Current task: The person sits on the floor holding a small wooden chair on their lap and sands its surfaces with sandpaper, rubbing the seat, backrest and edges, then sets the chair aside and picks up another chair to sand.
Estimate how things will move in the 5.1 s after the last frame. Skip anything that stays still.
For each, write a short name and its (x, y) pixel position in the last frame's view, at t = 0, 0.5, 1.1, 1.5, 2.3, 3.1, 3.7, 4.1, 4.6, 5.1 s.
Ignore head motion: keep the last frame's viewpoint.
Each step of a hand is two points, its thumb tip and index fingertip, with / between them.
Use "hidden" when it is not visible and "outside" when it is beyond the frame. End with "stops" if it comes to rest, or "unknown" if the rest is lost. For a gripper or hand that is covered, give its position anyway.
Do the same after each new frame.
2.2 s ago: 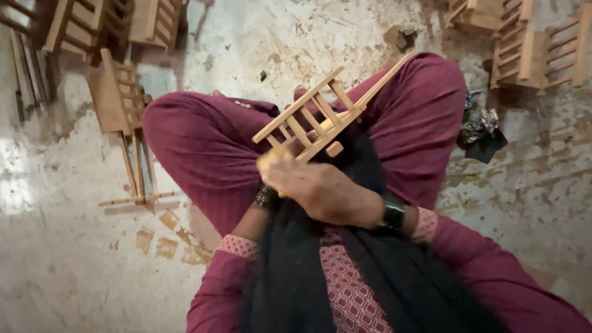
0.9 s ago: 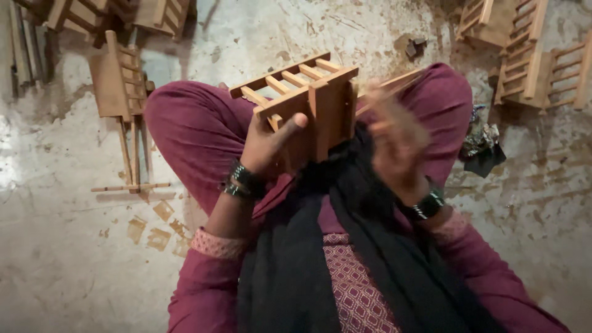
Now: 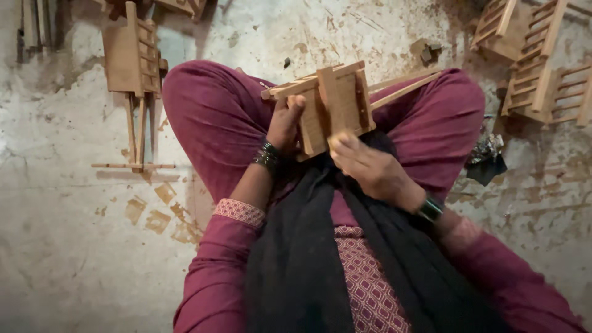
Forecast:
small wooden cart-like chair with slatted rails: (328, 106) (352, 93) (340, 108) (342, 119) (343, 118) (346, 123) (352, 124) (348, 118) stops
small piece of sandpaper: (340, 141) (362, 142) (411, 125) (396, 104) (401, 106) (388, 112) (392, 133) (386, 114) (390, 117) (402, 136)
left hand: (302, 99)/(301, 90) (346, 99)/(348, 89) (335, 149)/(338, 137) (335, 166)/(344, 140) (338, 165)/(348, 138) (349, 167)/(362, 134) (355, 166)/(371, 134) (340, 166)/(356, 137) (356, 162)/(369, 135) (344, 161)/(363, 140)
right hand: (348, 164)/(335, 148) (359, 163)/(357, 154) (425, 130)/(417, 120) (410, 119)/(413, 115) (399, 119)/(409, 99) (396, 121)/(392, 105) (409, 150)/(394, 128) (398, 136)/(387, 127) (393, 138)/(393, 128) (407, 157)/(399, 143)

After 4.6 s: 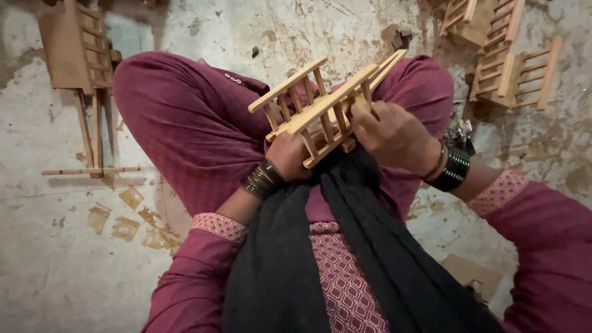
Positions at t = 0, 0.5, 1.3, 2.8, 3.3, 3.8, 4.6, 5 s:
small piece of sandpaper: (361, 107) (374, 126) (420, 108) (355, 101) (353, 102) (412, 89) (405, 126) (394, 118)
left hand: (330, 154)/(341, 126) (318, 153)/(335, 131) (310, 154)/(324, 128) (306, 159)/(322, 133) (308, 156)/(324, 131) (307, 150)/(320, 126) (311, 159)/(323, 130) (314, 169)/(324, 126)
right hand: (364, 129)/(364, 119) (379, 147)/(371, 134) (418, 106)/(414, 90) (359, 104)/(357, 107) (356, 110)/(350, 104) (427, 101)/(407, 91) (433, 111)/(397, 121) (389, 119)/(391, 110)

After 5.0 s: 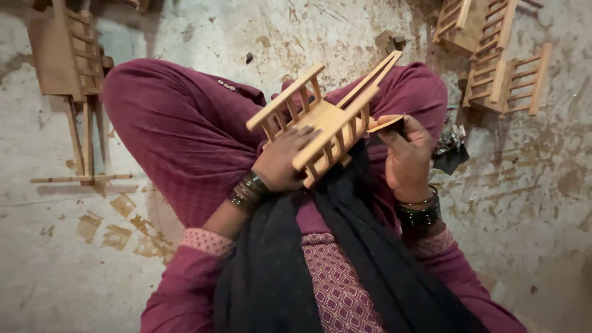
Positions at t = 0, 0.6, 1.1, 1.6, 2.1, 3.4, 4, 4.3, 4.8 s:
small wooden cart-like chair with slatted rails: (316, 124) (322, 128) (322, 128) (322, 128) (322, 128) (310, 117) (281, 127) (257, 133) (279, 96)
small piece of sandpaper: (388, 127) (355, 141) (342, 163) (344, 163) (342, 161) (336, 115) (324, 131) (337, 136) (360, 112)
left hand: (308, 177)/(318, 134) (337, 156)/(336, 149) (339, 175)/(332, 173) (334, 169)/(333, 154) (329, 160)/(328, 162) (300, 135)/(308, 128) (283, 146)/(289, 149) (300, 154)/(300, 163) (345, 87)/(325, 116)
right hand: (383, 128)/(385, 119) (355, 140)/(367, 135) (340, 177)/(345, 149) (347, 172)/(347, 156) (344, 172)/(339, 160) (350, 131)/(342, 121) (320, 146)/(321, 142) (327, 147)/(322, 148) (354, 132)/(356, 111)

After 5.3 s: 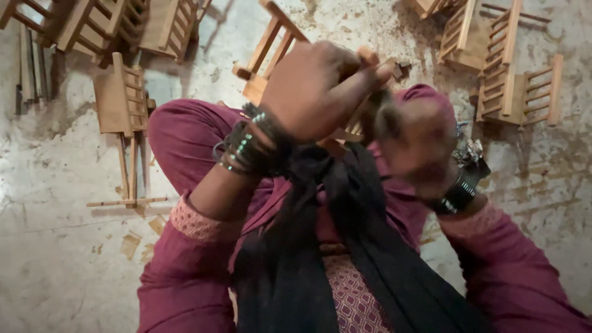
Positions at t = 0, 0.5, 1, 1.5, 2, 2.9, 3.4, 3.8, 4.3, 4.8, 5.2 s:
small wooden cart-like chair with slatted rails: (310, 79) (352, 64) (356, 57) (370, 60) (368, 56) (382, 54) (392, 65) (379, 65) (389, 69) (388, 76) (384, 79)
small piece of sandpaper: (384, 116) (407, 89) (424, 76) (400, 110) (411, 107) (454, 82) (441, 93) (385, 126) (382, 126) (376, 135) (378, 144)
left hand: (382, 70)/(353, 99) (356, 53)/(358, 16) (412, 34)/(392, 46) (411, 64)/(387, 74) (424, 55)/(391, 67) (439, 58)/(403, 46) (420, 67)/(390, 53) (396, 53)/(364, 45) (409, 41)/(382, 46) (410, 62)/(395, 62) (420, 70)/(393, 75)
right hand: (368, 129)/(366, 108) (407, 89)/(403, 75) (425, 90)/(418, 70) (394, 114)/(400, 114) (412, 112)/(408, 90) (448, 97)/(461, 77) (447, 100)/(448, 93) (389, 113)/(395, 106) (374, 137)/(378, 130) (375, 158)/(372, 149) (370, 158)/(370, 157)

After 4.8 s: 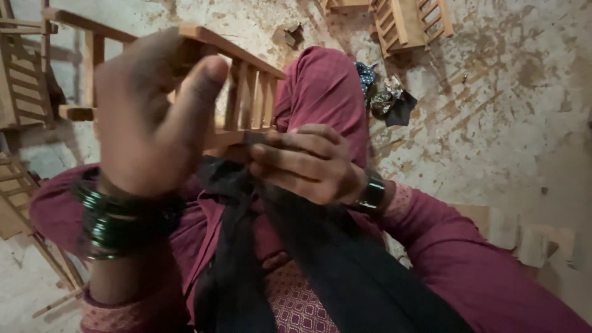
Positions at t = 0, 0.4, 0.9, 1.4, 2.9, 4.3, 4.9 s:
small wooden cart-like chair with slatted rails: (190, 97) (189, 102) (197, 152) (256, 134) (226, 133) (209, 137) (214, 133)
small piece of sandpaper: (257, 141) (264, 150) (318, 120) (307, 113) (201, 177) (168, 153) (302, 161)
left hand: (215, 63)/(216, 61) (235, 67)/(223, 77) (147, 225)/(142, 202) (237, 160)/(235, 139) (182, 157)/(205, 118) (153, 149)/(194, 104) (156, 151)/(193, 106)
right hand: (270, 164)/(256, 161) (266, 166)/(257, 171) (331, 122)/(333, 107) (314, 114)/(316, 98) (224, 180)/(213, 180) (182, 149)/(170, 148) (301, 160)/(297, 161)

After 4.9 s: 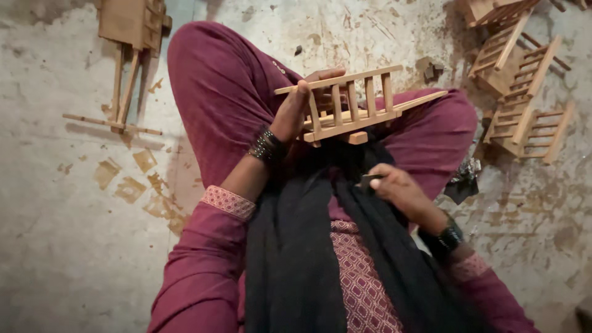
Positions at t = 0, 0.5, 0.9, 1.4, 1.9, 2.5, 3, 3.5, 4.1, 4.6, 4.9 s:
small piece of sandpaper: (371, 180) (355, 85) (355, 109) (400, 102) (400, 71) (370, 68) (360, 73) (303, 136) (298, 152) (382, 141) (384, 77)
left hand: (301, 84)/(341, 72) (312, 82)/(335, 76) (313, 80)/(335, 74) (307, 80)/(333, 74) (304, 85)/(330, 80) (298, 86)/(328, 80) (294, 86)/(326, 80) (298, 85)/(331, 75) (306, 83)/(334, 77) (307, 84)/(330, 79) (306, 92)/(322, 83)
right hand: (371, 180)/(366, 178) (368, 83)/(360, 76) (363, 113)/(349, 110) (399, 102)/(395, 98) (395, 76)/(398, 81) (368, 78)/(370, 87) (353, 84)/(353, 94) (310, 148)/(314, 149) (333, 156)/(327, 154) (402, 133)/(393, 136) (397, 85)/(392, 81)

